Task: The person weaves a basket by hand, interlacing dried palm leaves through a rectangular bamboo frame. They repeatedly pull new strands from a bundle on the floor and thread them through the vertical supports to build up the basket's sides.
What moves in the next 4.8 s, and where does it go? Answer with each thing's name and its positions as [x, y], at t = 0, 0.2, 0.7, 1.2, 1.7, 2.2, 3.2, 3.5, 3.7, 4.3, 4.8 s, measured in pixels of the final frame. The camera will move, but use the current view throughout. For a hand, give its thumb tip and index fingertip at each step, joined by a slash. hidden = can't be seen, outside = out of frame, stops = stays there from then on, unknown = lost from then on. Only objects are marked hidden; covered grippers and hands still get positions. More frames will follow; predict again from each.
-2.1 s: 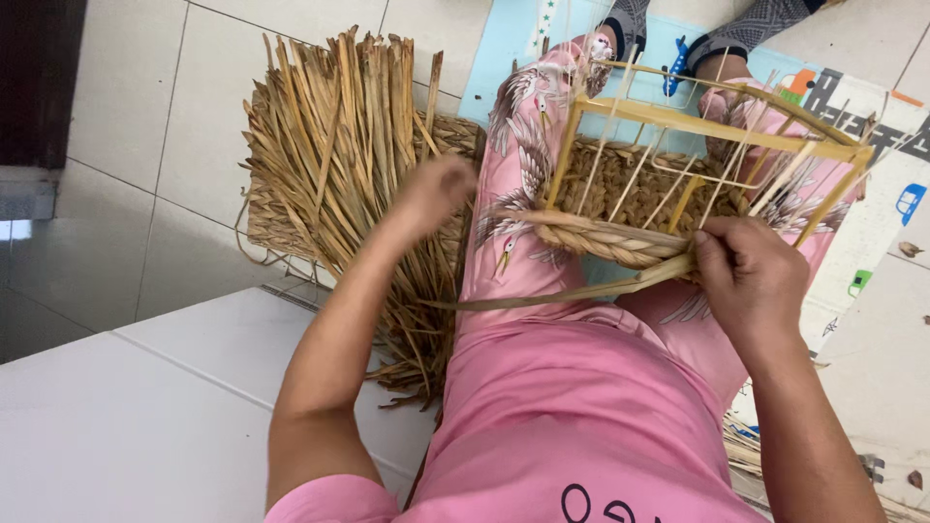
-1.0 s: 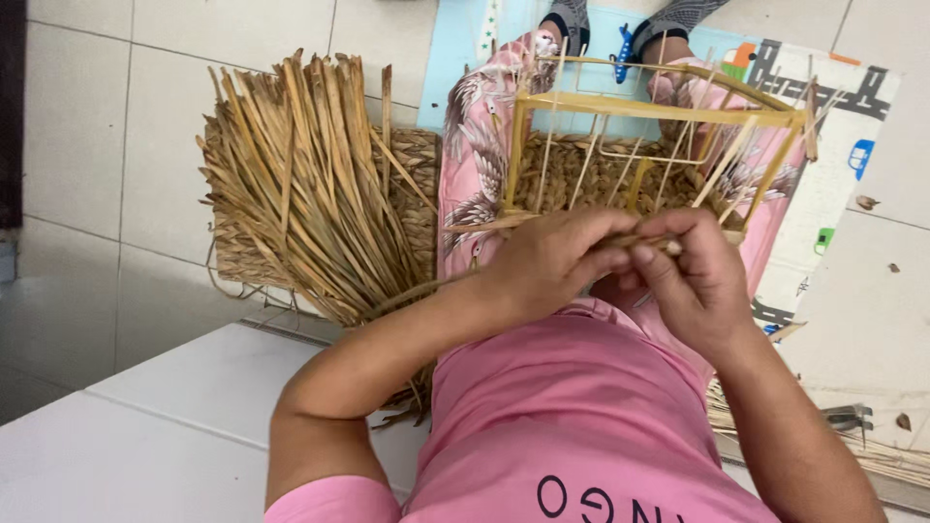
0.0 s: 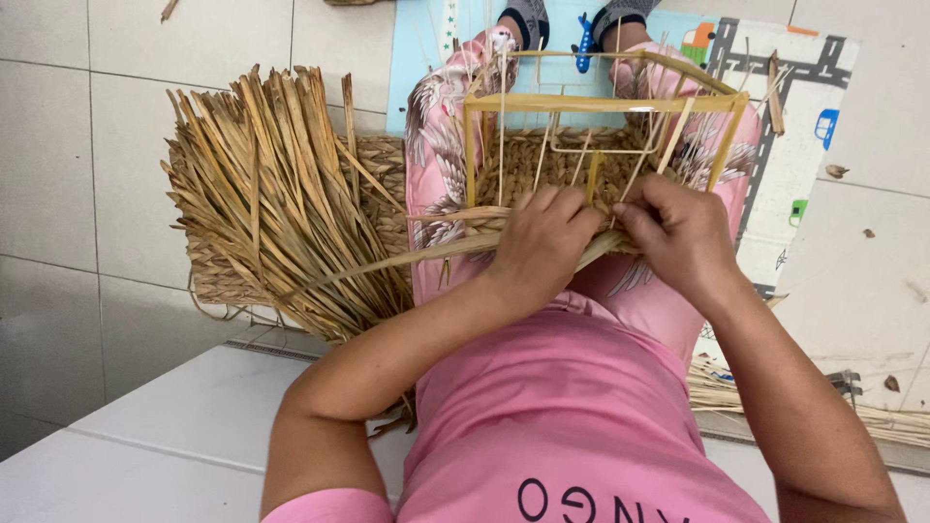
brown dried palm leaf strand: [487, 215] [491, 222] [426, 245] [598, 100] [631, 87] [688, 141] [646, 180] [602, 182] [439, 207] [420, 212] [439, 230]
left hand: [596, 237]/[594, 221] [586, 264]/[578, 246] [565, 221]/[552, 204] [576, 213]/[583, 182] [574, 191]/[586, 172] [551, 207]/[553, 198] [524, 219]/[507, 213] [473, 212]/[464, 208] [401, 223]/[401, 213] [547, 251]/[546, 231] [543, 216]/[541, 212]
right hand: [620, 211]/[629, 211] [618, 208]/[629, 212] [595, 220]/[611, 207] [605, 200]/[625, 182] [587, 221]/[600, 211] [585, 218]/[598, 183] [502, 290]/[485, 262] [533, 297]/[514, 263] [597, 234]/[597, 207] [603, 217]/[598, 211] [608, 215]/[597, 206]

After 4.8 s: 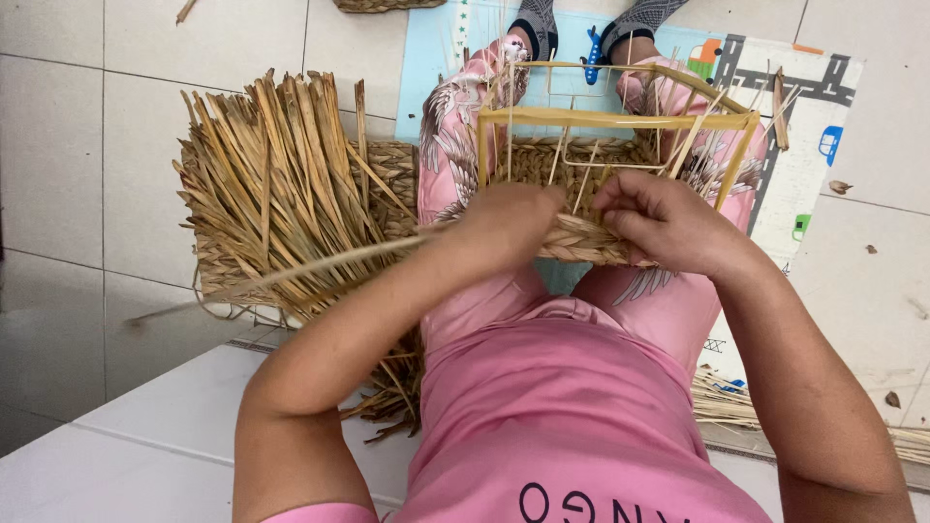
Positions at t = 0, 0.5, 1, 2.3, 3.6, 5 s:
rectangular woven basket with bamboo frame: [607, 177] [605, 175] [609, 167] [626, 173] [624, 175] [631, 173]
brown dried palm leaf strand: [443, 232] [424, 254] [433, 312] [405, 332] hidden hidden
left hand: [546, 221]/[545, 216] [562, 270]/[572, 250] [579, 229]/[576, 225] [521, 212]/[526, 197] [519, 223]/[521, 207] [521, 222]/[520, 218]
right hand: [612, 220]/[601, 211] [573, 225]/[583, 213] [590, 228]/[594, 212] [592, 206]/[603, 200] [556, 232]/[550, 216] [546, 219]/[556, 216]

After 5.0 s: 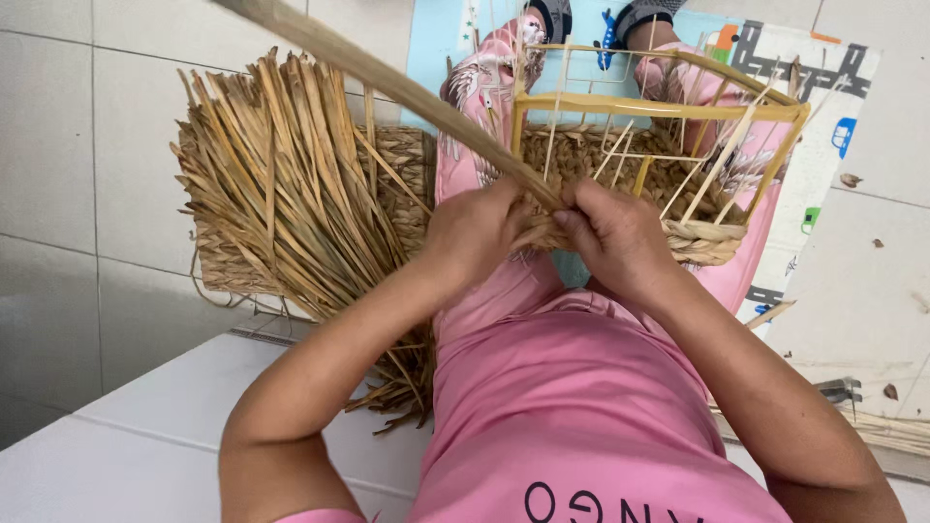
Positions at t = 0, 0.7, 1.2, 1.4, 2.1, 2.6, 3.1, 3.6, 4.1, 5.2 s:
rectangular woven basket with bamboo frame: [645, 171] [649, 172] [648, 174] [650, 173] [651, 177] [648, 177] [644, 177] [643, 175] [646, 170] [683, 170]
left hand: [530, 219]/[529, 215] [505, 216]/[497, 199] [541, 272]/[501, 226] [526, 284]/[513, 240] [490, 200]/[488, 191] [510, 182]/[513, 172] [491, 192]/[494, 185] [455, 167]/[466, 174] [479, 237]/[483, 246] [532, 259]/[527, 251]
right hand: [557, 216]/[567, 214] [541, 210]/[536, 200] [547, 201]/[544, 190] [546, 201]/[543, 191] [525, 220]/[532, 197] [528, 206]/[535, 203] [523, 204]/[518, 192] [531, 209]/[525, 188] [533, 211]/[521, 191] [566, 209]/[586, 199]

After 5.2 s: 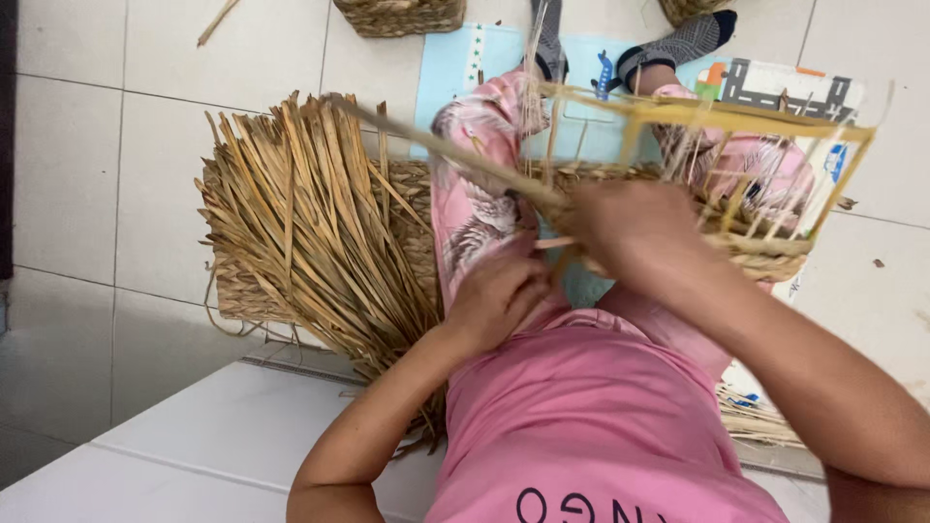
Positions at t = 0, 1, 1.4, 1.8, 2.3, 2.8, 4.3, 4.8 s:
rectangular woven basket with bamboo frame: [683, 189] [628, 189] [617, 185] [604, 176] [609, 176] [595, 177] [607, 177] [606, 177]
left hand: [541, 276]/[536, 268] [477, 184]/[479, 182] [549, 203]/[535, 175] [743, 247]/[743, 240] [695, 256]/[700, 247] [694, 291]/[708, 277] [703, 272]/[698, 264] [643, 249]/[650, 233]
right hand: [572, 227]/[591, 218] [738, 249]/[745, 243] [733, 247]/[741, 240] [738, 259]/[745, 250] [717, 255]/[712, 246] [717, 243]/[718, 235] [698, 250]/[704, 235] [698, 226]/[693, 216]

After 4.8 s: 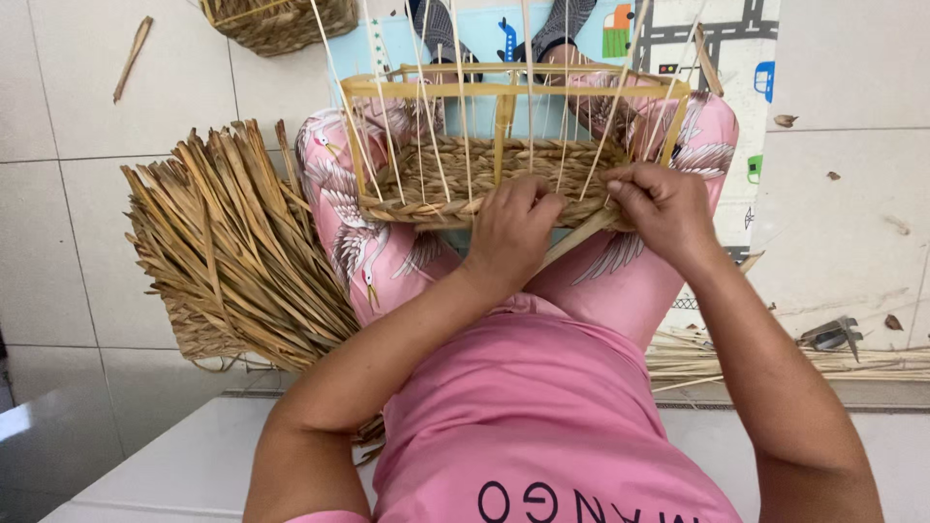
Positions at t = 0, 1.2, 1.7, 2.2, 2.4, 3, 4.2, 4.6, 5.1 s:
left hand: [557, 222]/[560, 206] [602, 221]/[598, 211] [549, 214]/[549, 202] [546, 192]/[538, 181] [548, 194]/[529, 179] [568, 206]/[565, 202] [259, 249]/[253, 253] [271, 243]/[270, 240] [225, 271]/[216, 271]
right hand: [611, 187]/[606, 178] [608, 213]/[614, 200] [591, 194]/[588, 186] [596, 180]/[607, 168] [568, 203]/[575, 185] [585, 210]/[588, 199] [620, 189]/[631, 177] [615, 197]/[622, 195] [617, 192]/[622, 193]

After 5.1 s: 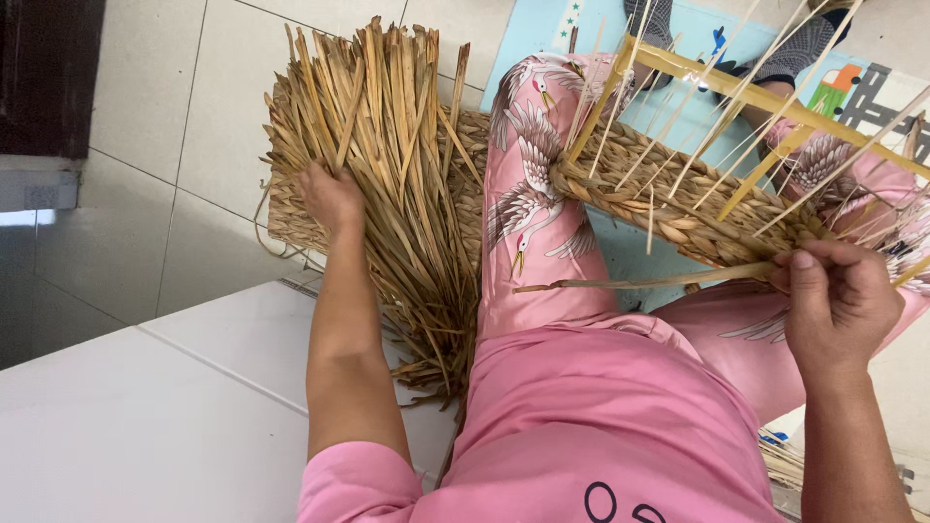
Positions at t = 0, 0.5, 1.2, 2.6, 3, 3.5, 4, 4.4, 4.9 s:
rectangular woven basket with bamboo frame: [734, 174] [739, 176] [737, 176] [780, 188] [780, 188] [744, 185] stops
golden dried palm leaf strand: hidden [331, 154] [315, 124] [705, 225] [587, 231] [456, 258] [459, 248] [566, 196] [566, 209]
left hand: [342, 168]/[333, 165] [354, 172]/[344, 177] [326, 131]/[326, 137] [572, 186]/[584, 180] [721, 317]/[752, 264] [588, 339]/[587, 331] [594, 298]/[591, 293] [748, 255]/[765, 232] [734, 273]/[740, 242]
right hand: [804, 259]/[808, 262] [798, 266]/[800, 269] [798, 267]/[801, 271] outside [756, 306]/[768, 292] [772, 274]/[785, 255] [765, 265]/[776, 260] [741, 284]/[750, 278] [767, 230]/[774, 236]

